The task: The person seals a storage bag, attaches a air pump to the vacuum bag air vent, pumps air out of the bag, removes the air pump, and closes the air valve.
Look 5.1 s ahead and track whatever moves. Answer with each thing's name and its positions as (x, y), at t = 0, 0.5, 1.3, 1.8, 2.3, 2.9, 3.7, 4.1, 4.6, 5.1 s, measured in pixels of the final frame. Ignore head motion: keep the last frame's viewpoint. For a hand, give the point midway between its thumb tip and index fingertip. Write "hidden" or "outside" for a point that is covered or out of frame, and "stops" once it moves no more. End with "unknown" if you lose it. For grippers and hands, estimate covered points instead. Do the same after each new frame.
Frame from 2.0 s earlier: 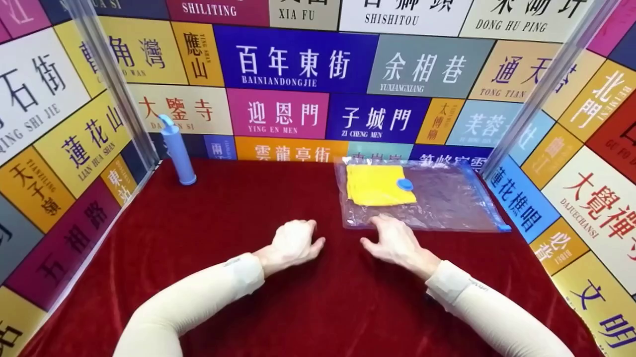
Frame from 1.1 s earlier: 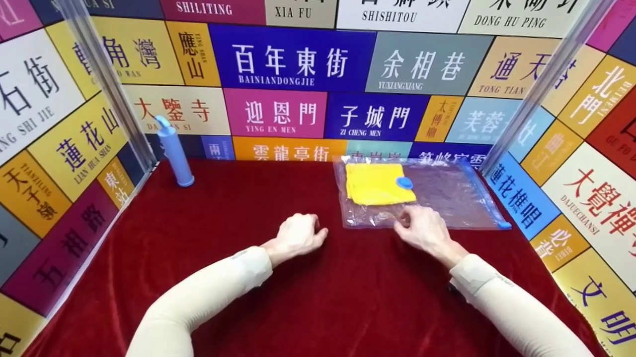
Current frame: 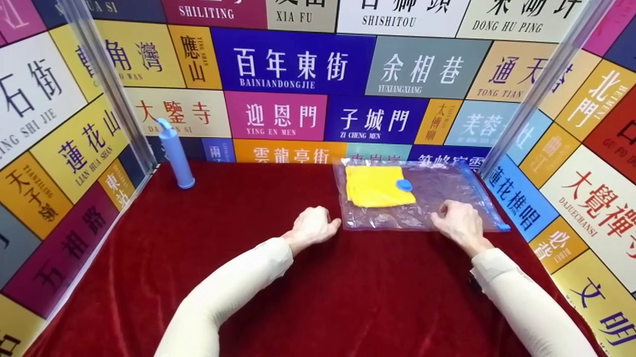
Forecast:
clear vacuum storage bag with yellow cloth: (417, 195) (417, 195) (417, 195) (416, 195) (416, 194) (411, 196) (397, 198) (391, 199) (383, 201) (376, 202)
left hand: (339, 220) (345, 219) (349, 221) (351, 222) (349, 222) (344, 223) (329, 226) (322, 225) (315, 228) (308, 231)
right hand: (442, 210) (465, 210) (493, 214) (491, 218) (494, 217) (498, 218) (484, 220) (479, 219) (472, 220) (465, 221)

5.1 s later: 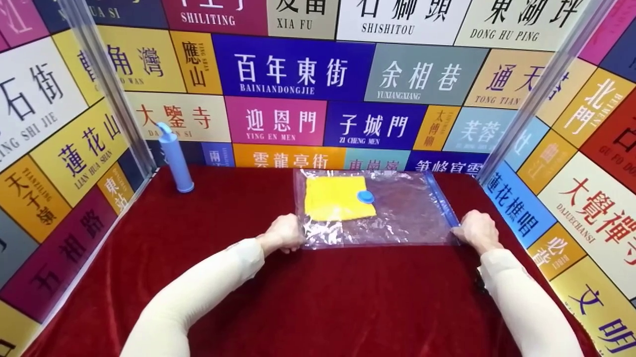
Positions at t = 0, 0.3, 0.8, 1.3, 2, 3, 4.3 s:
clear vacuum storage bag with yellow cloth: (375, 207) (370, 209) (365, 211) (358, 214) (341, 219) (333, 221) (328, 219)
left hand: (307, 236) (302, 239) (296, 240) (286, 246) (261, 249) (310, 224) (401, 235)
right hand: (463, 227) (459, 228) (452, 232) (447, 238) (428, 240) (415, 231) (406, 214)

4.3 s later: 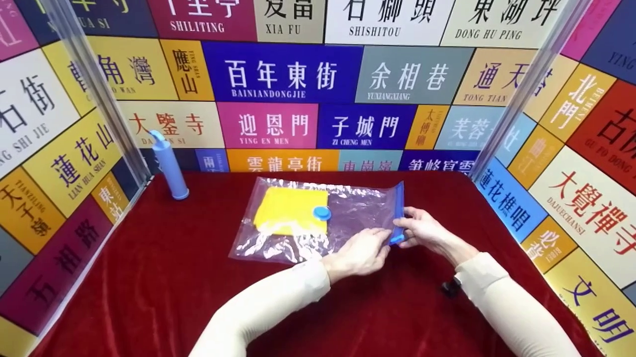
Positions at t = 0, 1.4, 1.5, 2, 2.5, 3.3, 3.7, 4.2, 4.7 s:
clear vacuum storage bag with yellow cloth: (323, 220) (310, 219) stops
left hand: (395, 233) (370, 221) (369, 220) (365, 218) (363, 217) stops
right hand: (400, 213) (374, 211) (373, 210) (367, 209) (364, 210) (364, 212) (365, 214) stops

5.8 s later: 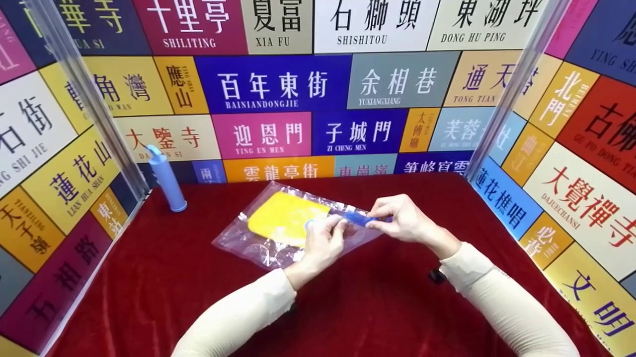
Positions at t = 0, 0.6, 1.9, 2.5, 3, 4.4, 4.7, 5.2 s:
right hand: (372, 220) (373, 221) (377, 220) (379, 219) (380, 219) (384, 219) stops

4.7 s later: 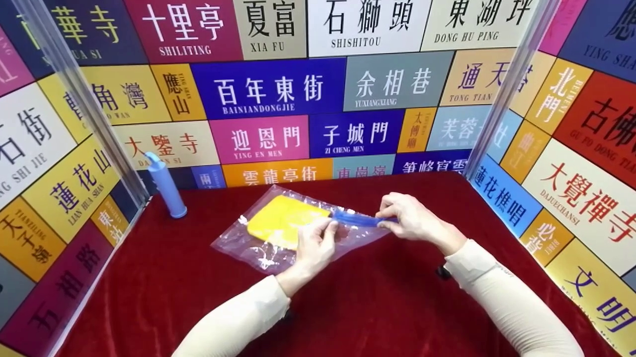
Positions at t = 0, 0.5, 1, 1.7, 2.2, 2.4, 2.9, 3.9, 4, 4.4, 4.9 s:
left hand: (348, 221) (346, 219) (342, 218) (343, 219) (342, 218) (341, 217) (340, 218) (337, 217) stops
right hand: (383, 220) (384, 218) (384, 217) (386, 218) (388, 219) (390, 219) (391, 218) (397, 218) (397, 218) (400, 217) (406, 216)

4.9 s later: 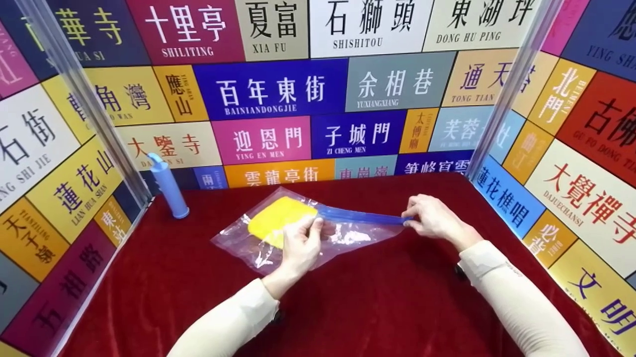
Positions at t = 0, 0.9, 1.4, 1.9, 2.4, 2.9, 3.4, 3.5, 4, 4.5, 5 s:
clear vacuum storage bag with yellow cloth: (305, 230) (306, 229) (307, 229) (313, 233) (316, 233) (323, 241) (323, 241) (323, 241) (325, 240) (325, 239) (324, 246)
left hand: (334, 216) (337, 219) (345, 222) (366, 237) (366, 257) (299, 229) (252, 227) (249, 227) (244, 232) (242, 250) (242, 263)
right hand: (408, 217) (410, 214) (401, 218) (395, 222) (400, 220) (400, 220) (397, 222) (398, 222) (400, 218) (403, 217) (406, 222)

